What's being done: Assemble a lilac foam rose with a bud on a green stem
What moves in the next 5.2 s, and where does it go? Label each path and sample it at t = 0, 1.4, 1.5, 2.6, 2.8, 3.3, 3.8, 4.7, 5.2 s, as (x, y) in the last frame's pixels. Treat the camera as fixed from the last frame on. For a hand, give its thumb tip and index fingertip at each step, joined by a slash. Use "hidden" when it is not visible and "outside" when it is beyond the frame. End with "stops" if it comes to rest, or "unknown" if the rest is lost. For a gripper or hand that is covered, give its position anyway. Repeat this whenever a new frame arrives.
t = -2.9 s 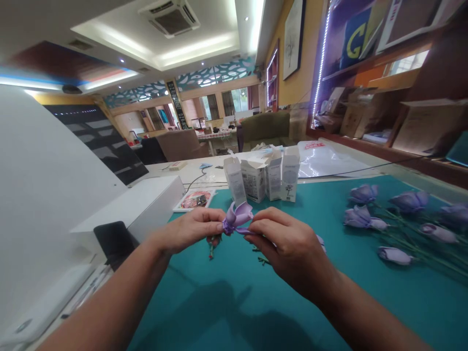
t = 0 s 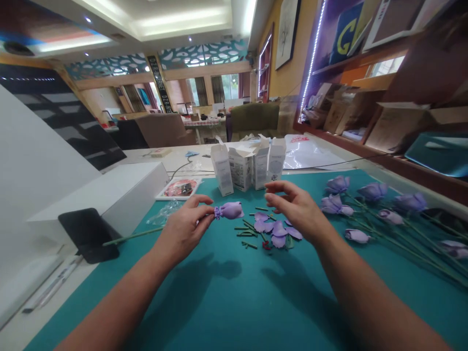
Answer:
lilac rose on green stem: (229, 211) (239, 233) (240, 230) (243, 228) (242, 228) (241, 227) (242, 228) (237, 201) (238, 189)
lilac foam petal: (295, 233) (295, 233) (295, 233) (295, 233) (295, 233) (295, 233) (295, 233) (288, 216) (256, 202)
left hand: (213, 214)/(217, 217) (224, 236)/(227, 241) (224, 234)/(227, 240) (227, 232)/(231, 238) (227, 233)/(230, 239) (226, 234)/(233, 229) (227, 236)/(233, 230) (226, 218)/(228, 212) (227, 196)/(223, 199)
right hand: (263, 197)/(263, 191) (250, 235)/(252, 245) (247, 237)/(247, 247) (243, 238)/(253, 253) (244, 237)/(252, 252) (243, 239)/(252, 249) (244, 238)/(252, 251) (292, 219)/(292, 223) (259, 204)/(265, 215)

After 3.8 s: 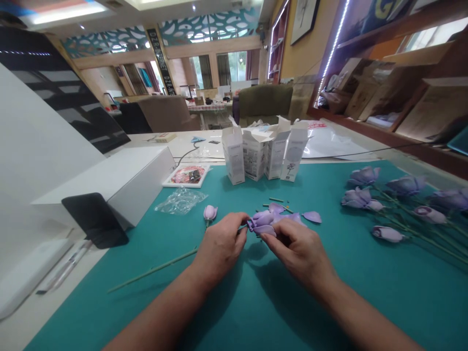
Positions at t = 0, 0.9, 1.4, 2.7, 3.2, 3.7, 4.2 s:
lilac rose on green stem: (261, 219) (262, 190) (267, 175) (283, 183) (271, 183) (269, 180) (269, 170)
lilac foam petal: (312, 216) (311, 209) (307, 193) (294, 190) hidden hidden hidden
lilac foam petal: hidden (301, 224) (301, 224) hidden (297, 223) (294, 216) (290, 188)
left hand: (244, 228)/(251, 222) (249, 209)/(250, 202) (254, 184)/(246, 187) (272, 190)/(263, 188) (260, 188)/(253, 188) (261, 195)/(251, 188) (262, 187)/(248, 183)
right hand: (265, 232)/(275, 246) (313, 212)/(313, 216) (302, 194)/(307, 209) (293, 196)/(298, 210) (311, 223)/(298, 221) (299, 212)/(298, 215) (301, 189)/(300, 197)

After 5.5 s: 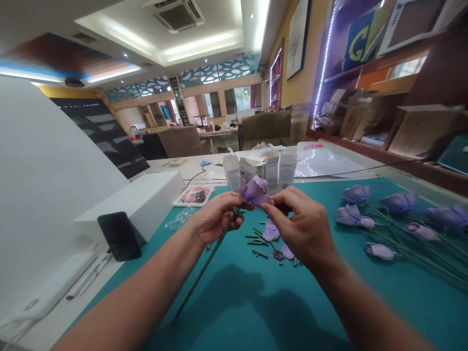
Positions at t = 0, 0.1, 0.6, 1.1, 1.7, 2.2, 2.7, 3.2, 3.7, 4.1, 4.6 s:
lilac rose on green stem: (254, 190) (254, 190) (254, 192) (243, 181) (237, 175) (235, 171) (238, 168) (237, 170) (236, 173) (241, 177) (261, 183)
lilac foam petal: (286, 236) (286, 236) (286, 236) (286, 236) (286, 236) (286, 236) (286, 236) (285, 233) (285, 231) (283, 187) (280, 185)
left hand: (246, 202)/(243, 203) (246, 202)/(243, 203) (248, 201)/(245, 202) (238, 191)/(237, 194) (234, 186)/(235, 188) (233, 182)/(241, 187) (238, 184)/(248, 189) (236, 188)/(249, 190) (235, 189)/(239, 200) (238, 189)/(242, 199) (252, 193)/(255, 203)
right hand: (264, 203)/(269, 214) (264, 202)/(268, 214) (264, 203)/(269, 214) (253, 210)/(257, 219) (218, 253)/(226, 259) (220, 252)/(229, 256) (220, 252)/(227, 259) (252, 239)/(250, 246) (289, 237)/(286, 242) (282, 189)/(287, 187) (281, 187)/(282, 191)

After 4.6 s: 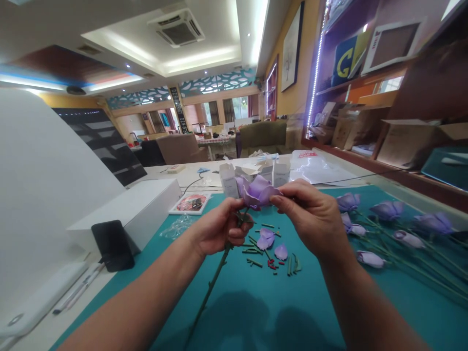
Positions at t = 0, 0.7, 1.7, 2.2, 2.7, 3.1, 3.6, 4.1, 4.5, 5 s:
lilac rose on green stem: (253, 193) (256, 195) (244, 194) (240, 195) (241, 192) (243, 194) (246, 195) (247, 197) (247, 197) (235, 188)
lilac foam petal: (281, 252) (281, 252) (281, 253) (277, 236) (273, 199) (267, 200) (264, 202) (264, 202) (263, 205) hidden
left hand: (245, 203)/(247, 213) (249, 204)/(249, 216) (238, 206)/(248, 211) (235, 204)/(240, 216) (236, 207)/(244, 215) (239, 205)/(242, 224) (241, 206)/(244, 223) (242, 206)/(245, 225) (241, 208)/(245, 228) (233, 201)/(235, 213)
right hand: (270, 198)/(271, 202) (272, 198)/(272, 203) (289, 253)/(281, 257) (275, 235)/(275, 240) (277, 202)/(279, 203) (272, 205)/(272, 208) (270, 207)/(269, 210) (269, 208)/(268, 214) (269, 211)/(268, 216) (253, 223)/(259, 230)

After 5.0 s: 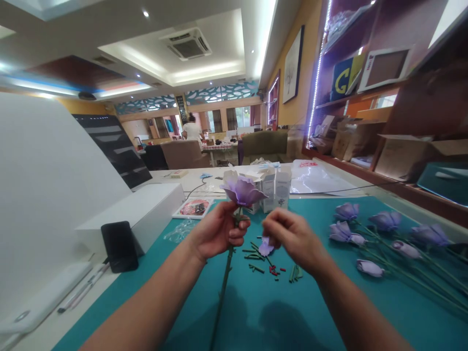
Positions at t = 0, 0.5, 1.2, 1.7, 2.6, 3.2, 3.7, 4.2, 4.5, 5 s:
lilac rose on green stem: (243, 193) (238, 186) (237, 190) (234, 190) (247, 197) (255, 201) (256, 201) (255, 202) (254, 201) (266, 209)
lilac foam petal: (265, 249) (265, 249) (265, 249) (265, 249) (274, 202) (271, 203) (269, 203) (267, 205) (266, 202) (279, 210)
left hand: (240, 205)/(242, 217) (238, 198)/(253, 198) (239, 206)/(252, 207) (235, 202)/(247, 207) (245, 210)/(256, 219) (250, 212)/(261, 221) (251, 212)/(263, 221) (249, 213)/(263, 222) (248, 212)/(263, 220) (258, 221)/(267, 233)
right hand: (258, 226)/(263, 233) (224, 272)/(230, 283) (243, 258)/(238, 263) (269, 249)/(264, 253) (280, 208)/(280, 206) (276, 209)/(274, 206) (276, 208)/(273, 208) (274, 210)/(270, 212) (277, 204)/(272, 196) (294, 196)/(274, 196)

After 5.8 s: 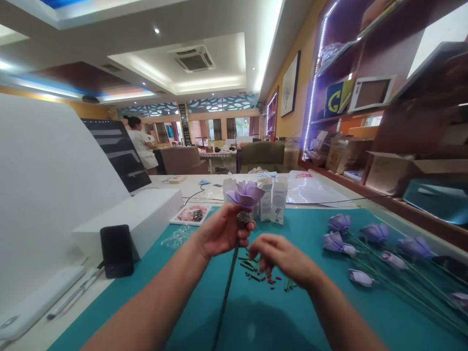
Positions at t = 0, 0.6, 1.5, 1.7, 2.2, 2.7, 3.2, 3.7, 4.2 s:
lilac rose on green stem: (246, 196) (245, 194) (244, 195) (243, 193) (240, 197) (241, 199) (253, 204) (259, 206) (258, 207)
lilac foam petal: (269, 257) (269, 257) (269, 257) (269, 257) (266, 255) (271, 227) (271, 208) (270, 209) (269, 211)
left hand: (244, 208)/(250, 215) (244, 204)/(251, 208) (245, 206)/(245, 209) (245, 208)/(245, 210) (240, 210)/(241, 213) (241, 212)/(243, 214) (254, 218)/(255, 222) (258, 220)/(259, 221) (258, 221)/(258, 223)
right hand: (252, 243)/(251, 252) (223, 282)/(225, 288) (223, 280)/(224, 285) (222, 283)/(222, 290) (273, 254)/(264, 251) (269, 230)/(269, 234) (278, 210)/(277, 214) (275, 211)/(274, 214) (275, 212)/(273, 217)

